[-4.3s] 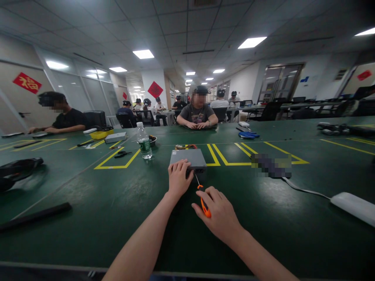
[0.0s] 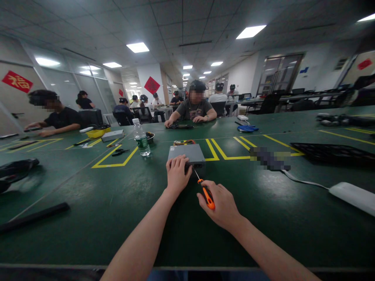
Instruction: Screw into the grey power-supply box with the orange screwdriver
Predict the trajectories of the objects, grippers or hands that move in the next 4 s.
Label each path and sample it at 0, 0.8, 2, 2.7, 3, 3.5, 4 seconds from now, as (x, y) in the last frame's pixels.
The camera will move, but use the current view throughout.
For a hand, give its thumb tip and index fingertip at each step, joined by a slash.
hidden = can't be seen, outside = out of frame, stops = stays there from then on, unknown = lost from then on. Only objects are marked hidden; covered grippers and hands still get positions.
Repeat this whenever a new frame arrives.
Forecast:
orange and black screwdriver: (204, 189) (202, 190) (203, 189) (215, 187) (214, 186) (216, 188) (219, 187)
right hand: (201, 195)/(201, 186) (201, 200)/(198, 196) (200, 197)/(198, 189) (212, 190)/(211, 187) (213, 189)/(211, 186) (214, 194)/(213, 192) (217, 192)/(216, 185)

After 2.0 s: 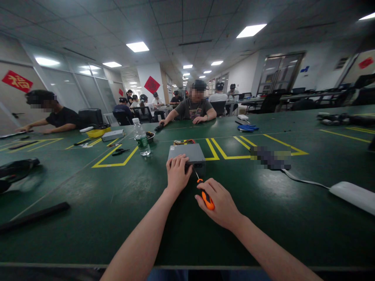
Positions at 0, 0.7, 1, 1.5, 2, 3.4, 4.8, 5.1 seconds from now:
orange and black screwdriver: (203, 188) (215, 186) (214, 185) (216, 187) (219, 186) (216, 188) (214, 188) (213, 189)
right hand: (200, 196)/(198, 189) (212, 190)/(211, 186) (213, 189)/(211, 185) (214, 193)/(213, 191) (217, 191)/(217, 184) (215, 195)/(214, 190) (213, 196)/(212, 192) (212, 197)/(211, 191)

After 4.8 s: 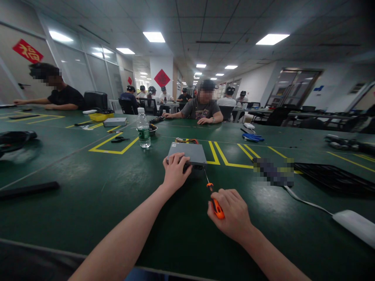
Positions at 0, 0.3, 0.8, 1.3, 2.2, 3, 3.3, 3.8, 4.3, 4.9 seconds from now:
orange and black screwdriver: (213, 194) (212, 195) (213, 194) (212, 193) (212, 194) (212, 195) (206, 194) (202, 193) (199, 193) (199, 192)
right hand: (211, 202)/(210, 198) (209, 203)/(209, 197) (210, 202)/(208, 200) (212, 201)/(210, 199) (210, 201)/(210, 197) (212, 203)/(209, 199) (207, 203)/(202, 198) (199, 204)/(200, 198) (192, 202)/(195, 196) (196, 202)/(195, 193)

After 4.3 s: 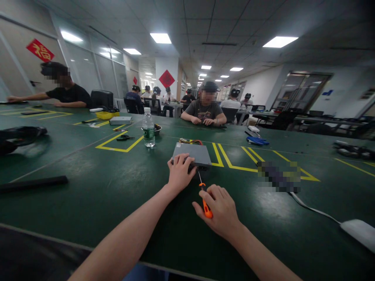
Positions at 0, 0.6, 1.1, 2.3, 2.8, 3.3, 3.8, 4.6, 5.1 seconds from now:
right hand: (196, 202)/(199, 196) (200, 202)/(200, 193) (202, 202)/(202, 199) (208, 197)/(207, 188) (206, 197)/(207, 190) (207, 197)/(208, 191) (209, 196)/(208, 193) (205, 198)/(206, 189) (205, 198)/(206, 189)

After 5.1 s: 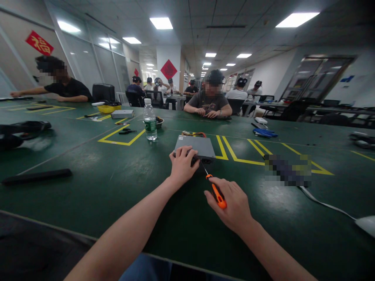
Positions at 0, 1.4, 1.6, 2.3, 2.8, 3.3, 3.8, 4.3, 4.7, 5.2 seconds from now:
orange and black screwdriver: (213, 185) (226, 187) (225, 186) (224, 186) (222, 188) (222, 188) (221, 189) (223, 188) stops
right hand: (208, 192)/(210, 182) (223, 190)/(222, 185) (222, 190)/(222, 184) (221, 189)/(220, 184) (219, 192)/(217, 189) (220, 196)/(219, 193) (219, 195)/(218, 193) (220, 194)/(219, 193) (220, 194)/(219, 193) (221, 193)/(220, 188)

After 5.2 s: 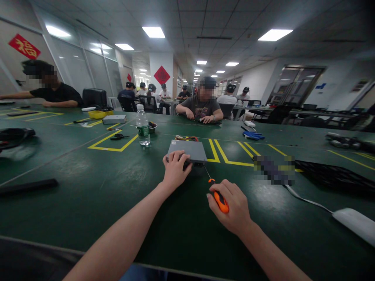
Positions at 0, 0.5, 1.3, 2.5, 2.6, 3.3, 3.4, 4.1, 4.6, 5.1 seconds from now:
orange and black screwdriver: (215, 189) (216, 188) (214, 190) (206, 191) (205, 190) (201, 189) (201, 189) (203, 185) stops
right hand: (212, 195)/(211, 191) (212, 193)/(213, 187) (212, 196)/(212, 196) (206, 198)/(202, 195) (205, 198)/(201, 195) (201, 198)/(198, 195) (201, 198)/(197, 194) (204, 197)/(199, 190) (207, 194)/(205, 186) (202, 195)/(197, 193)

